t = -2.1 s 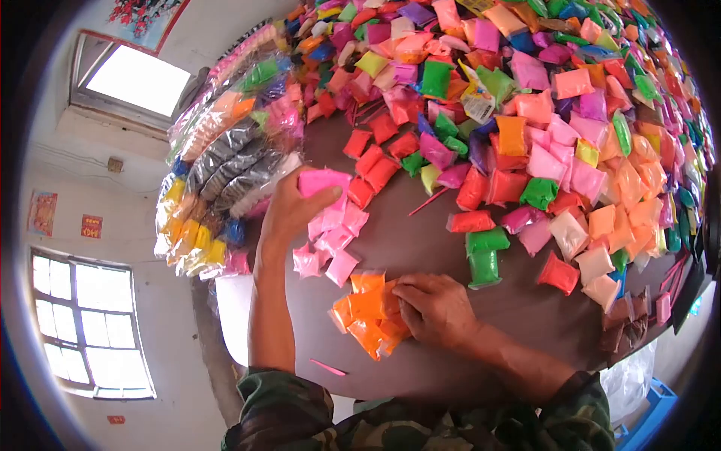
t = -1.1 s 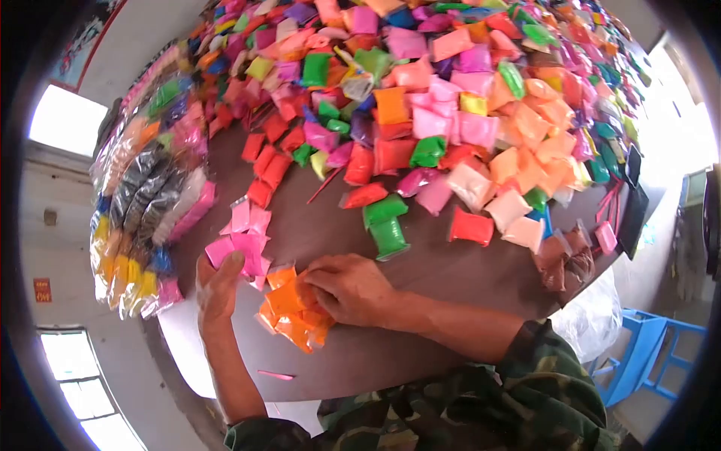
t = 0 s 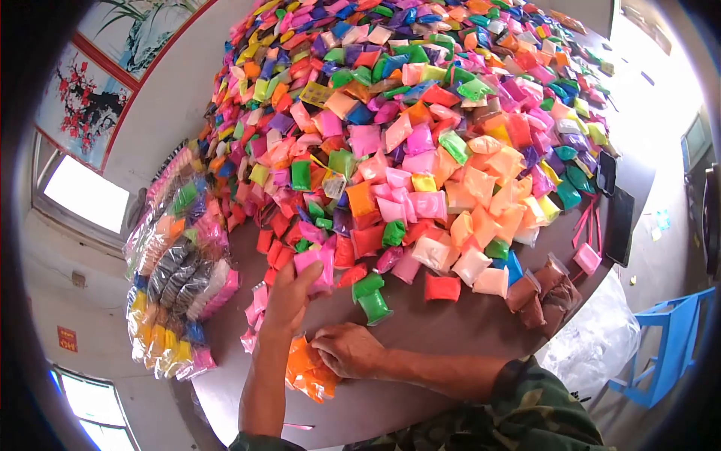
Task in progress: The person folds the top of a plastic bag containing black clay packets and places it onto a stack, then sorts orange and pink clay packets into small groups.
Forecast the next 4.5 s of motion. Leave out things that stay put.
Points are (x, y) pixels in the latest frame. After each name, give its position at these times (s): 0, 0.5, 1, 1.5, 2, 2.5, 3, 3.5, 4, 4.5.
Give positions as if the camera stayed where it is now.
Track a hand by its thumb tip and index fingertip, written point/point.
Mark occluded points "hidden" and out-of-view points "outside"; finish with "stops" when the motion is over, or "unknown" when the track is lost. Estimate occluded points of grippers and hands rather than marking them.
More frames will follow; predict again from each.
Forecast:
large bright pink clay packet: (315, 267) (344, 129) (366, 133) stops
bunch of small pink clay packets: (256, 316) (256, 316) (256, 316) (256, 316) (256, 316) (256, 316) (266, 327) (256, 344) (247, 350) (245, 356)
left hand: (317, 262)/(317, 254) (346, 129)/(345, 134) (262, 229)/(264, 228) (281, 269)/(258, 244) (293, 265)/(273, 235) (286, 290)/(261, 258) (278, 314)/(264, 296) (267, 348)/(247, 326) (252, 355)/(231, 341) (232, 382)/(229, 379)
right hand: (323, 352)/(324, 352) (321, 352)/(324, 355) (322, 352)/(317, 347) (321, 350)/(314, 344) stops

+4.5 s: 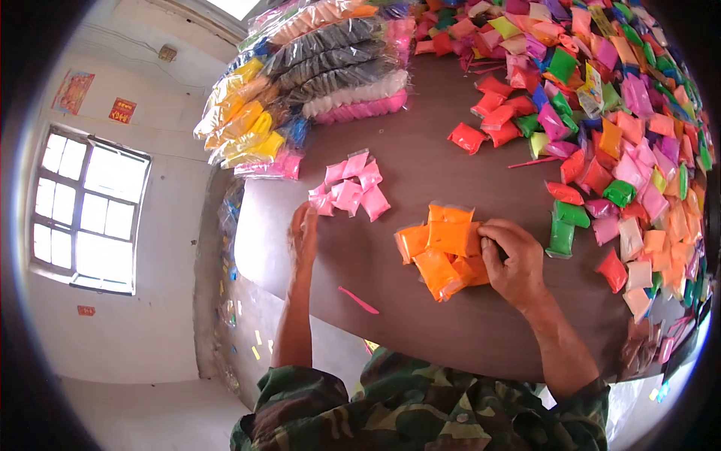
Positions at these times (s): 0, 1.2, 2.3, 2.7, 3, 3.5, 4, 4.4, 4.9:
bunch of small pink clay packets: (350, 188) (350, 188) (362, 194) (355, 191) (360, 174) stops
small light pink clay packet: hidden hidden hidden hidden hidden (520, 58) (520, 58) (480, 40) (492, 46)
left hand: (313, 209)/(307, 203) (325, 211)/(315, 195) (354, 185)/(353, 167) (378, 201)/(375, 181) (403, 179)/(397, 160) (516, 68)/(500, 71) (523, 62)/(510, 61) (486, 44)/(475, 45) (496, 57)/(484, 45)

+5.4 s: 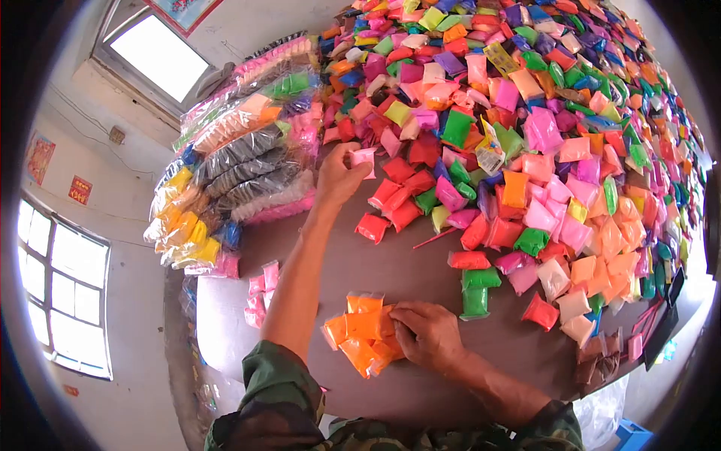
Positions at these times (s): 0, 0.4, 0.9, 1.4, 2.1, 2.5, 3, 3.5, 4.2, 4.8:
small light pink clay packet: (363, 160) (392, 141) (366, 161) (394, 147) (291, 283) hidden hidden hidden hidden hidden
pair of light pink clay packets: hidden hidden hidden hidden hidden hidden hidden (419, 110) (437, 98) (455, 88)
left hand: (369, 164)/(359, 148) (400, 146)/(382, 131) (374, 165)/(362, 153) (399, 149)/(384, 133) (289, 280)/(291, 268) (296, 292)/(289, 280) (416, 146)/(402, 132) (419, 110)/(417, 110) (464, 93)/(466, 76) (454, 89)/(446, 81)

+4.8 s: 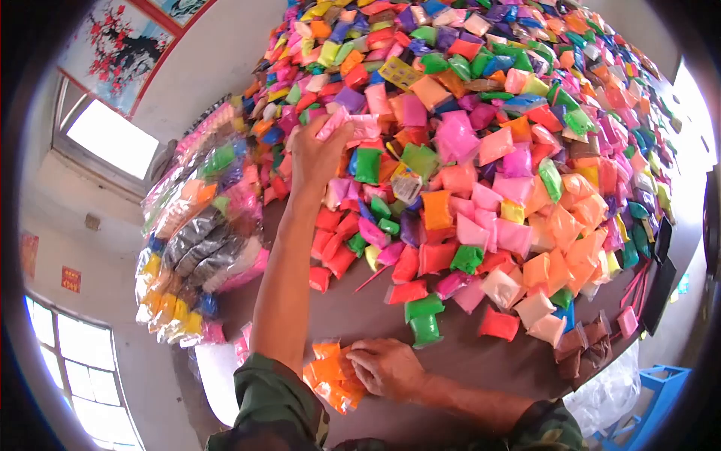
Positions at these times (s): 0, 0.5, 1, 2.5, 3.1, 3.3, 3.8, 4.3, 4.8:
pair of light pink clay packets: (350, 126) (256, 304) (238, 359) hidden hidden hidden hidden hidden hidden
bunch of orange clay packets: (335, 375) (335, 375) (335, 375) (341, 366) (342, 364) (342, 366) (341, 366) (351, 376) (342, 367)
handful of orange clay packets: hidden hidden hidden (328, 165) (335, 162) (321, 167) (307, 190) (337, 345) hidden
left hand: (348, 129)/(342, 122) (252, 305)/(249, 298) (247, 359)/(230, 353) (337, 191)/(323, 178) (343, 171)/(334, 155) (332, 170)/(325, 161) (308, 175)/(308, 176) (352, 349)/(346, 320) (333, 280)/(334, 273)
right hand: (358, 365)/(352, 357) (357, 362)/(352, 357) (355, 362)/(347, 355) (346, 372)/(345, 341) (346, 370)/(346, 341) (346, 371)/(347, 342) (348, 370)/(347, 342) (362, 351)/(362, 320) (350, 358)/(350, 333)

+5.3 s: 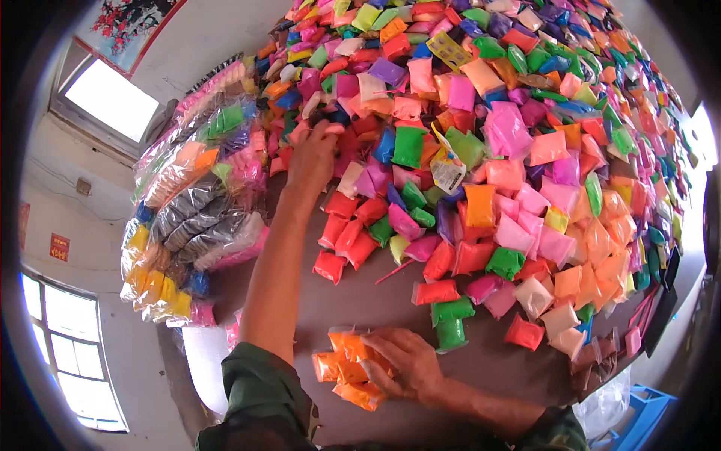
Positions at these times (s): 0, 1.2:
left hand: (333, 146)/(338, 137) (295, 153)/(298, 152)

